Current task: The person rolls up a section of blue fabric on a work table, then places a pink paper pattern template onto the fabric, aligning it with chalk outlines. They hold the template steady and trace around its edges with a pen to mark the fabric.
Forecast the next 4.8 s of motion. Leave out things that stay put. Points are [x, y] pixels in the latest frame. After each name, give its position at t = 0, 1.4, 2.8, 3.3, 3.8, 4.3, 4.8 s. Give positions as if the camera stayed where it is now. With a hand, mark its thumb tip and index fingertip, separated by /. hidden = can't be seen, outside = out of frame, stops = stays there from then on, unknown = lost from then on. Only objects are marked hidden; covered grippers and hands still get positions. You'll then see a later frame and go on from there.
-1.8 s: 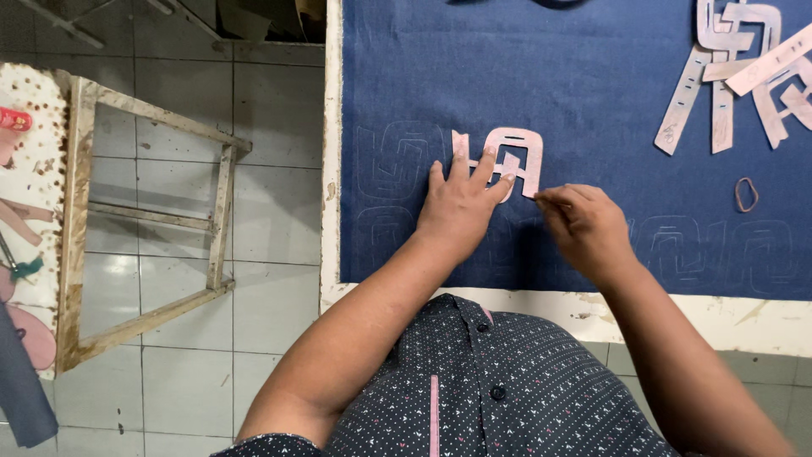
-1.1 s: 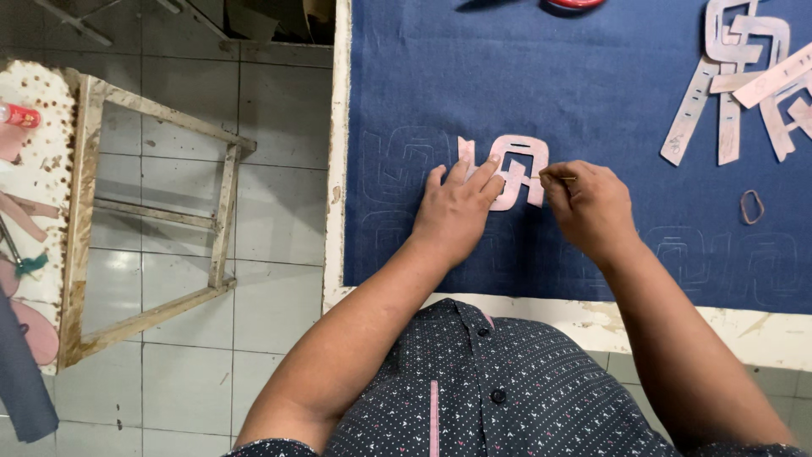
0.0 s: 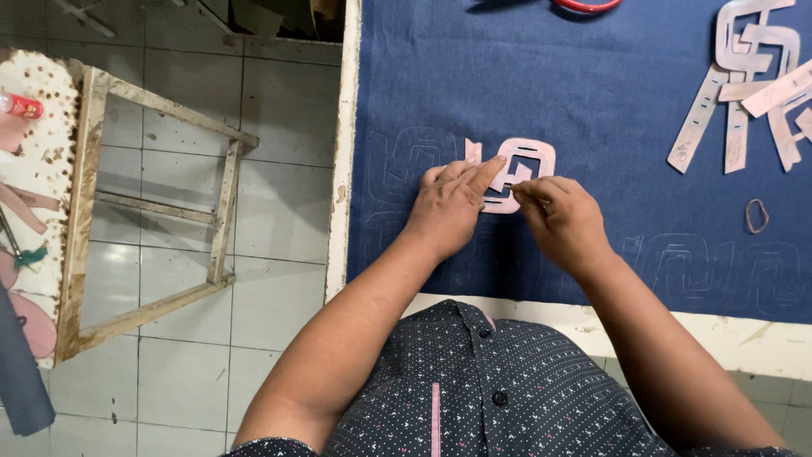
pink interlocking paper template: [510, 175] [510, 176] [579, 209] [579, 181] [579, 181] [586, 184] [595, 178]
thin marking pen: [513, 185] [503, 204] hidden hidden hidden hidden hidden
pile of pink paper templates and strips: [751, 89] [751, 89] [751, 89] [791, 91] outside stops
left hand: [477, 197]/[502, 157] [477, 200]/[500, 160] [478, 212]/[482, 174] [490, 211]/[491, 172] [483, 207]/[486, 169] [549, 229]/[544, 186] [549, 227]/[542, 181]
right hand: [518, 196]/[520, 190] [513, 214]/[511, 209] [602, 221]/[605, 225] [656, 206]/[664, 179] [700, 132]/[709, 108] [623, 232]/[642, 194] [632, 228]/[650, 188]

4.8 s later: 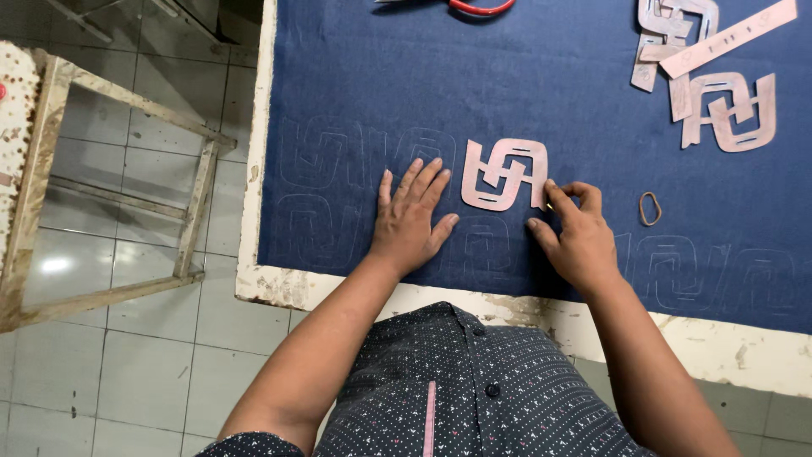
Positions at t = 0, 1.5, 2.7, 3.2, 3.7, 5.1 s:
thin marking pen: hidden hidden [558, 183] [462, 175] [472, 129] [518, 164]
left hand: [454, 218]/[447, 173] [462, 204]/[461, 184] [468, 205]/[470, 193] [487, 213]/[471, 180] [480, 198]/[468, 167] [469, 192]/[473, 185]
right hand: [533, 222]/[549, 184] [541, 219]/[548, 188] [554, 189]/[551, 177] [463, 176]/[462, 172] [470, 127]/[473, 129] [519, 171]/[525, 170]

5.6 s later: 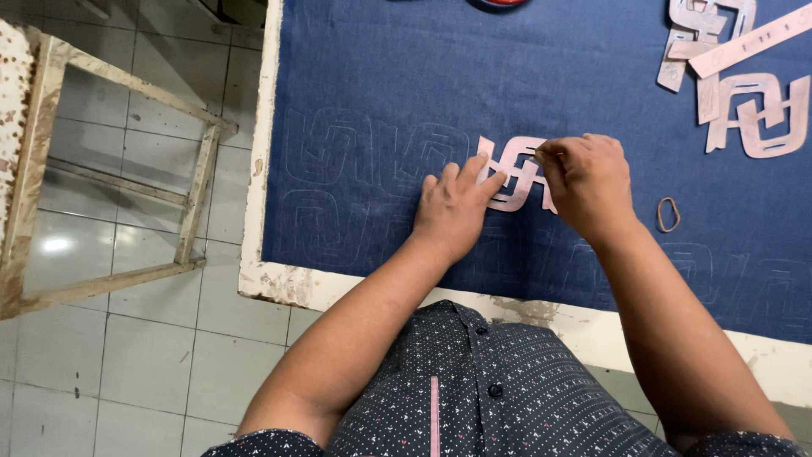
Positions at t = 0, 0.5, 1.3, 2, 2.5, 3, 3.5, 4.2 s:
thin marking pen: [535, 152] [551, 162] [535, 201] [482, 184] [502, 174] [500, 160] [523, 132] [566, 213]
left hand: [479, 196]/[500, 177] [477, 195]/[500, 176] [475, 194]/[500, 177] [480, 200]/[487, 173] [486, 200]/[485, 175] [483, 190]/[486, 184] [498, 198]/[518, 175] [502, 206]/[532, 188]
right hand: [540, 156]/[544, 155] [553, 166]/[560, 163] [540, 208]/[542, 205] [485, 191]/[484, 190] [509, 173]/[516, 171] [508, 155]/[515, 155] [524, 133]/[529, 132] [568, 215]/[574, 213]

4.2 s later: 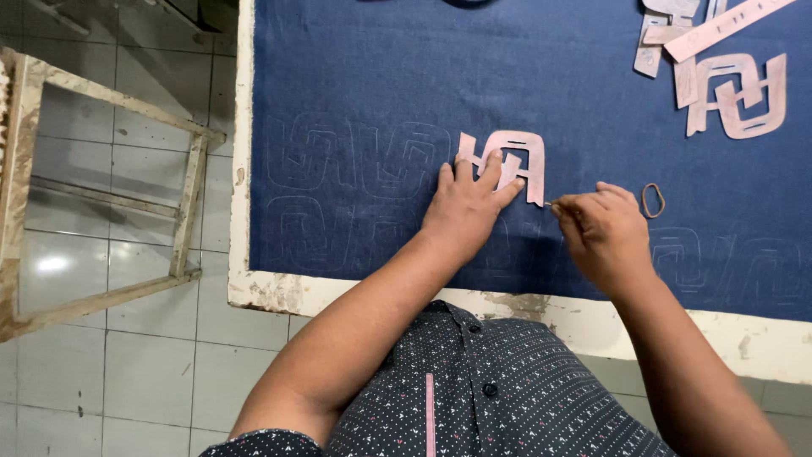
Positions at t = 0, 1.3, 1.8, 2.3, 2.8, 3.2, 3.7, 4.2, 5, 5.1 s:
thin marking pen: [553, 204] [541, 171] [524, 142] [509, 166] [508, 175] [503, 187] [491, 190] [522, 169] hidden hidden
left hand: [490, 201]/[519, 181] [482, 197]/[505, 171] [478, 195]/[499, 176] [474, 181]/[489, 156] [467, 182]/[488, 153] [468, 182]/[487, 153] [465, 185]/[484, 152] [465, 190]/[490, 161] [460, 199]/[476, 162] [450, 213]/[451, 174]
right hand: [555, 206]/[561, 204] [546, 173]/[553, 172] [527, 145]/[532, 144] [518, 167]/[521, 164] [515, 180]/[517, 175] [505, 193]/[509, 190] [495, 199]/[500, 193] [520, 176]/[525, 171] [592, 178]/[588, 174] [611, 203]/[606, 198]

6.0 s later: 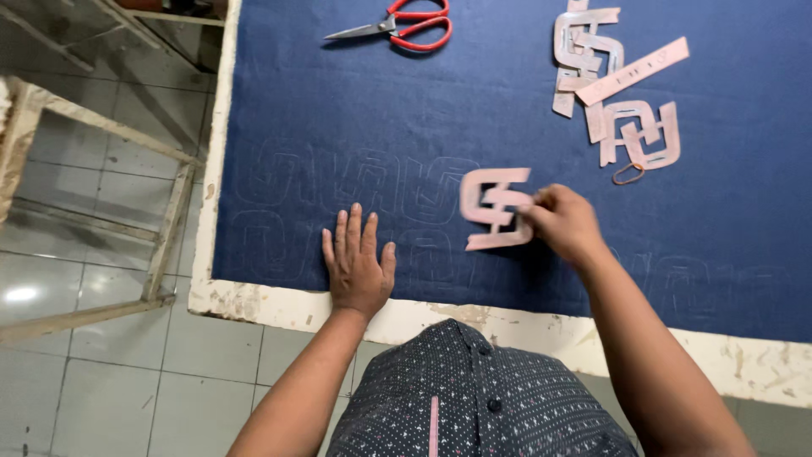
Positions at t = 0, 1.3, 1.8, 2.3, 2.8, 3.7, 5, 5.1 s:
pink interlocking paper template: [497, 208] [527, 200] stops
thin marking pen: hidden hidden hidden hidden hidden [499, 198] [517, 189] [521, 194]
left hand: [391, 245]/[372, 214] [493, 228]/[489, 195] [492, 229]/[490, 196] [494, 229]/[490, 196] [494, 229]/[489, 198] [510, 235]/[498, 210] [493, 213]/[498, 211] [495, 215]/[497, 213]
right hand: [521, 205]/[532, 204] [563, 244]/[568, 207] [563, 245]/[567, 206] [564, 246]/[569, 206] [563, 247]/[569, 206] [505, 202]/[505, 202] [526, 196]/[527, 192] [527, 199]/[526, 194]

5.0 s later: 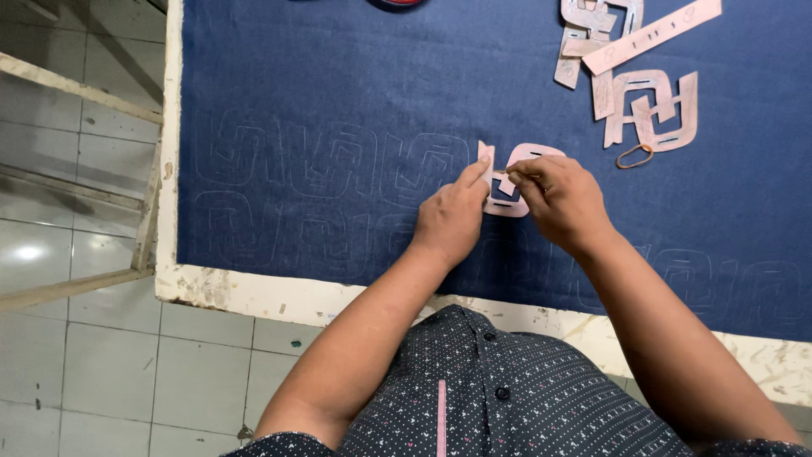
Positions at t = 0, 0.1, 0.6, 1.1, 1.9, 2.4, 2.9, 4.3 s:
thin marking pen: [504, 171] [508, 177] [531, 179] [539, 163] [548, 185] [541, 202] [496, 209] [512, 170]
left hand: [478, 197]/[483, 194] [479, 199]/[482, 196] [482, 203]/[482, 193] [478, 205]/[503, 181] [476, 208]/[501, 184] [482, 204]/[485, 182] [486, 224]/[487, 184] [490, 200]/[494, 184]
right hand: [513, 179]/[515, 175] [514, 183]/[514, 177] [535, 188]/[541, 184] [542, 168]/[548, 165] [554, 190]/[558, 188] [547, 213]/[549, 211] [500, 218]/[502, 213] [518, 164]/[523, 163]

